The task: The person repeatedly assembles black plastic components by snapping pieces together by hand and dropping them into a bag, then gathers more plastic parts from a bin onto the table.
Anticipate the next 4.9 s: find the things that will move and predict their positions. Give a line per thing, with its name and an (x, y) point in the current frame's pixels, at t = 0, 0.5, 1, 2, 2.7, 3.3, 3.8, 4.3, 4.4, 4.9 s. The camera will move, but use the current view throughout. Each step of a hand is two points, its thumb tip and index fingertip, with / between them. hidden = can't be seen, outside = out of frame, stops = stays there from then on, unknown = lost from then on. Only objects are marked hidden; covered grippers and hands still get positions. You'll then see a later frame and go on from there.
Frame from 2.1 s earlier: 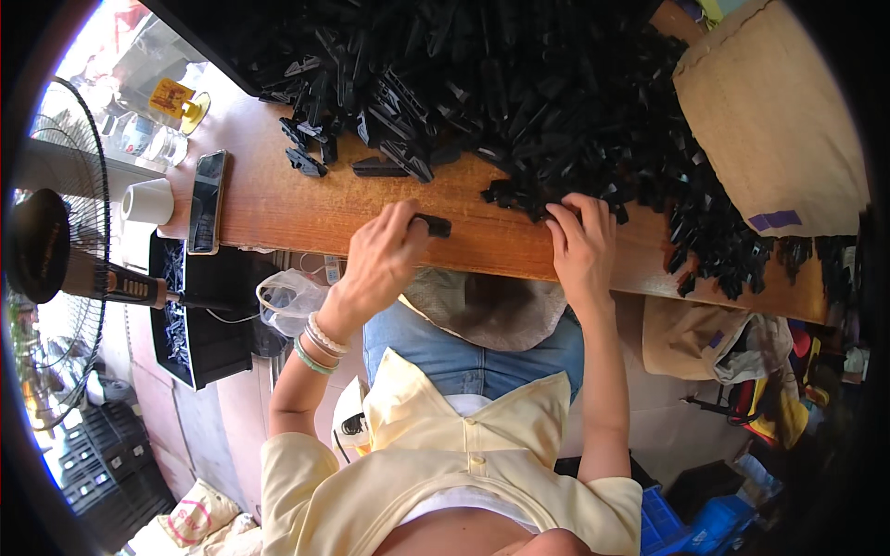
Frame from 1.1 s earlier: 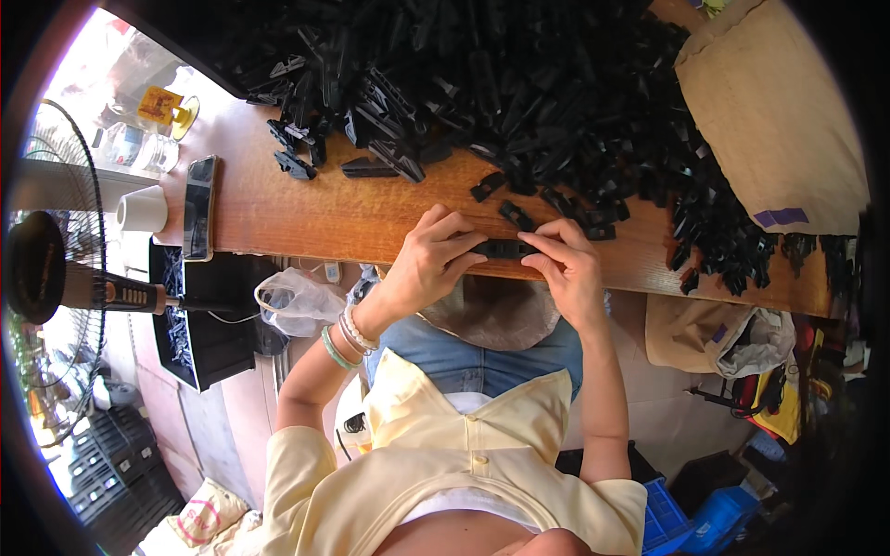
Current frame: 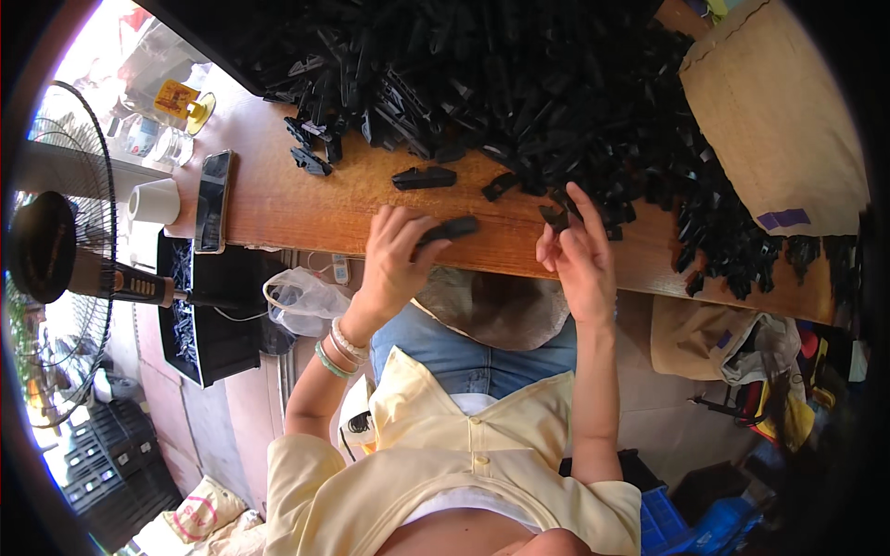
long black plastic clip body: (448, 229) (486, 243) (491, 247) hidden hidden hidden hidden hidden hidden hidden
small black plastic insert: (555, 218) (512, 247) (516, 247) hidden hidden hidden hidden hidden hidden hidden
long black plastic clip body: (424, 178) (424, 178) (424, 178) (424, 178) (483, 237) (485, 243) hidden hidden hidden hidden
small black plastic insert: hidden hidden hidden hidden (553, 219) (508, 242) hidden hidden hidden hidden
long black plastic clip body: hidden hidden hidden hidden hidden hidden (460, 150) (474, 216) (477, 223) (487, 234)
small black plastic insert: hidden hidden hidden hidden hidden hidden hidden (567, 225) (551, 230) (515, 234)
left hand: (445, 242)/(438, 220) (480, 255)/(482, 232) (480, 256)/(483, 233) (460, 225)/(457, 198) (472, 249)/(476, 230) (480, 255)/(480, 229) (456, 170)/(454, 147) (464, 217)/(465, 199) (466, 228)/(464, 209) (469, 241)/(473, 220)
right hand: (567, 226)/(558, 190) (514, 246)/(500, 231) (511, 252)/(511, 229) (512, 261)/(514, 243) (559, 218)/(547, 200) (504, 252)/(502, 231) (527, 195)/(533, 173) (582, 218)/(566, 207) (570, 216)/(550, 213) (513, 246)/(512, 221)

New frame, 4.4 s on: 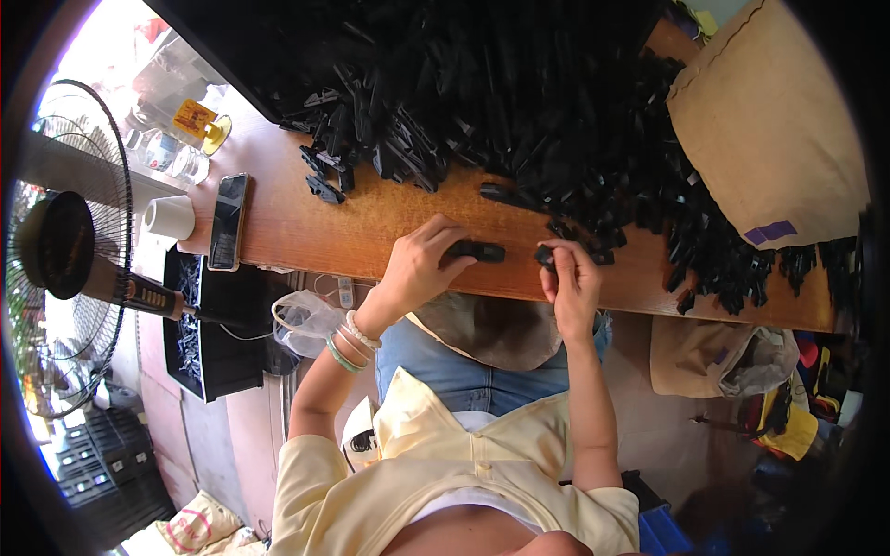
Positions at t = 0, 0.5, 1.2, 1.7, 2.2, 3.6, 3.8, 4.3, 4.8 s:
small black plastic insert: (544, 256) (511, 261) hidden hidden hidden hidden hidden hidden hidden
long black plastic clip body: (512, 196) (512, 196) (496, 221) (497, 267) (501, 269) hidden hidden hidden hidden
small black plastic insert: hidden hidden (565, 236) (539, 248) (529, 271) hidden hidden hidden hidden
long black plastic clip body: hidden hidden hidden hidden hidden (494, 245) (499, 248) (515, 264) (520, 265)
small black plastic insert: hidden hidden hidden hidden hidden (565, 248) (576, 245) (538, 272) (545, 270)
left hand: (466, 256)/(464, 238) (469, 268)/(472, 249) (487, 228)/(486, 210) (486, 275)/(487, 256) (482, 278)/(487, 257) (472, 262)/(491, 236) (482, 247)/(509, 229) (492, 263)/(496, 247) (495, 265)/(499, 249)
right hand: (561, 243)/(543, 240) (510, 272)/(508, 249) (558, 246)/(564, 230) (541, 259)/(543, 247) (526, 285)/(525, 262) (565, 248)/(569, 231) (563, 255)/(567, 236) (532, 280)/(538, 258) (545, 280)/(548, 258)

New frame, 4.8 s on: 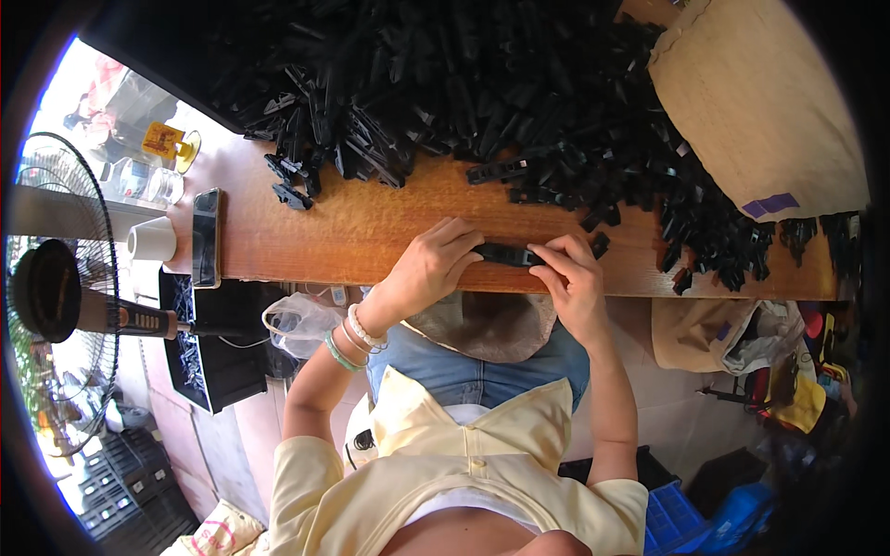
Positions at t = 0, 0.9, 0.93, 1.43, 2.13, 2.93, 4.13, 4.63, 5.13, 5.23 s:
long black plastic clip body: (494, 172) (492, 178) (495, 201) (472, 233) (489, 258) hidden hidden hidden hidden hidden
small black plastic insert: (598, 245) (593, 250) (592, 250) (552, 225) (517, 259) hidden hidden hidden hidden hidden
bunch of black plastic parts: hidden hidden hidden hidden hidden hidden hidden outside (472, 69) (466, 85)
left hand: (476, 256)/(479, 238) (480, 200)/(481, 192) (472, 219)/(477, 207) (487, 262)/(478, 229) (467, 269)/(476, 246) outside (349, 378)/(424, 243) (515, 271)/(539, 227) (537, 235)/(568, 222) (538, 241)/(567, 227)
right hand: (531, 268)/(532, 245) (588, 244)/(593, 228) (585, 244)/(591, 227) (542, 234)/(540, 209) (515, 272)/(516, 250) (585, 234)/(586, 215) outside outside (451, 17)/(472, 26) (448, 31)/(469, 30)

